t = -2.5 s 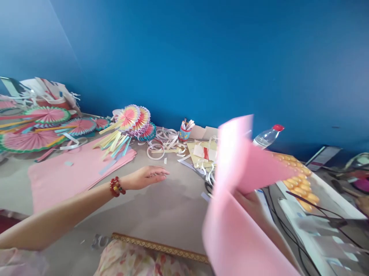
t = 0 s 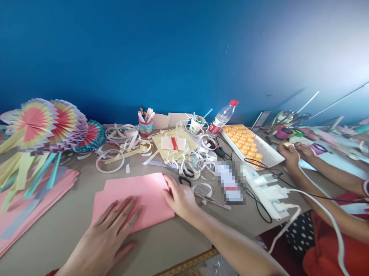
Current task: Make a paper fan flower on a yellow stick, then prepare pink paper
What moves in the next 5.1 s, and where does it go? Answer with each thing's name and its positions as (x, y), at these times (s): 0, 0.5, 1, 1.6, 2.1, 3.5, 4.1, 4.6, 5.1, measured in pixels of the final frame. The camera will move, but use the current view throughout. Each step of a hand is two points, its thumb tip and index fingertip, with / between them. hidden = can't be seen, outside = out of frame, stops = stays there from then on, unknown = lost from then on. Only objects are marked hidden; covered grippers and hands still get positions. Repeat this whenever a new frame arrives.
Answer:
pink paper sheet: (135, 203) (136, 202) (135, 205) (140, 211) (140, 210) (140, 210) stops
left hand: (138, 238)/(143, 207) (130, 234)/(136, 200) (133, 241)/(141, 210) (136, 253)/(145, 216) (136, 252)/(142, 216) (134, 266)/(141, 214) (132, 241)/(142, 217) stops
right hand: (166, 190)/(165, 177) (166, 190)/(165, 173) (165, 189)/(162, 172) (166, 192)/(156, 190) (166, 194)/(159, 189) stops

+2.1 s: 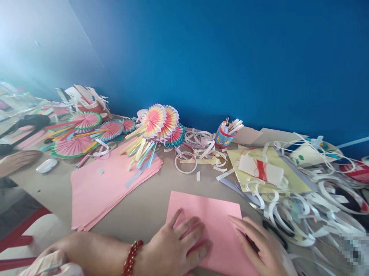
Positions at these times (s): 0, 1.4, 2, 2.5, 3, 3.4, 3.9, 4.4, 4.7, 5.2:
left hand: outside/(211, 241) outside/(210, 239) (192, 256)/(206, 240) (194, 258)/(206, 241) (193, 258)/(205, 241) (196, 263)/(205, 241) outside/(208, 240) outside/(207, 241) outside/(206, 239) outside/(207, 242)
right hand: (241, 234)/(231, 220) (244, 234)/(230, 219) (249, 232)/(232, 218) (249, 233)/(232, 218) (248, 232)/(232, 218) (251, 234)/(231, 217) (243, 231)/(233, 218) outside/(210, 254) outside/(211, 271) outside

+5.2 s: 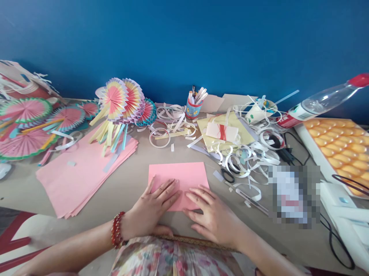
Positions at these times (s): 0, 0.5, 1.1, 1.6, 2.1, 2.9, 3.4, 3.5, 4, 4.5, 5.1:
pink paper sheet: (179, 186) (178, 186) (178, 187) (178, 185) (178, 188) (180, 193) (178, 190) (177, 190) (178, 191) (179, 179) (177, 177)
slim silver utility knife: (251, 201) (251, 201) (251, 201) (251, 201) (251, 201) (255, 205) (259, 193) (244, 189) (226, 185) (222, 191) (222, 194)
left hand: (174, 238)/(181, 192) (166, 241)/(177, 212) (156, 242)/(168, 213) (156, 238)/(170, 211) (147, 240)/(157, 209) (170, 194)/(177, 177) (180, 187)/(182, 166) (179, 186)/(182, 166) (179, 185)/(186, 179) (179, 176)/(185, 169) (185, 198)/(195, 176)
right hand: (191, 227)/(185, 211) (191, 221)/(185, 211) (192, 221)/(185, 212) (222, 221)/(209, 210) (226, 223)/(211, 210) (263, 206)/(258, 197) (266, 204)/(263, 194) (249, 196)/(246, 187) (234, 194)/(228, 184) (234, 199)/(223, 189) (233, 198)/(221, 190)

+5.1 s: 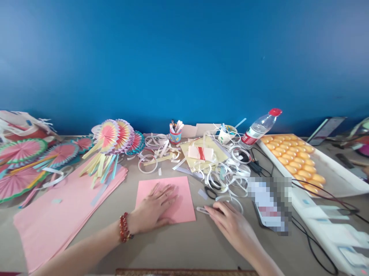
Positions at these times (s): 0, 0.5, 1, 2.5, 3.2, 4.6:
slim silver utility knife: (208, 212) (209, 219) (207, 220) (199, 228) (192, 230) (176, 231)
left hand: (173, 222)/(180, 197) (177, 223)/(186, 202) (177, 222)/(186, 204) (177, 222)/(186, 203) (175, 217)/(186, 204) (168, 213)/(177, 193)
right hand: (215, 213)/(205, 208) (218, 220)/(207, 215) (216, 222)/(205, 216) (212, 233)/(200, 224) (205, 236)/(192, 226) (191, 237)/(178, 228)

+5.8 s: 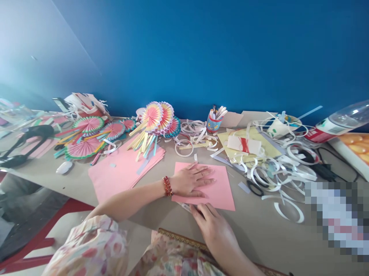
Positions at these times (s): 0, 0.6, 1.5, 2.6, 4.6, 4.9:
pink paper sheet: hidden (199, 185) (201, 185) (203, 185) (224, 172) (233, 179)
pink paper half sheet: hidden hidden hidden hidden (131, 202) (157, 181)
slim silver utility knife: (189, 209) (216, 202) hidden (286, 210) stops
right hand: (204, 215)/(190, 207) (235, 214)/(219, 204) (218, 182)/(214, 165) (315, 152)/(294, 148) (259, 178)/(253, 174) (277, 187)/(265, 181)

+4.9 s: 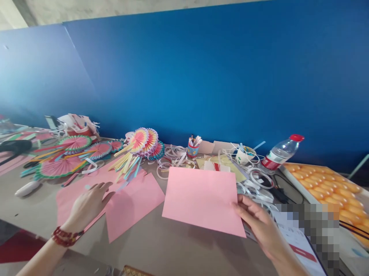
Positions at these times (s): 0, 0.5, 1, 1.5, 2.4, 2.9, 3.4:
pink paper sheet: (203, 199) (184, 234) (174, 245) (181, 240) (185, 228) stops
left hand: (113, 191)/(113, 186) (161, 210)/(163, 191) (149, 215)/(153, 197) (161, 252)/(171, 213) (160, 215)/(166, 207) (130, 172)/(136, 170) (132, 172)/(139, 167)
right hand: (232, 203)/(227, 200) (218, 237)/(215, 229) (228, 226)/(224, 217) (219, 238)/(210, 222) unknown

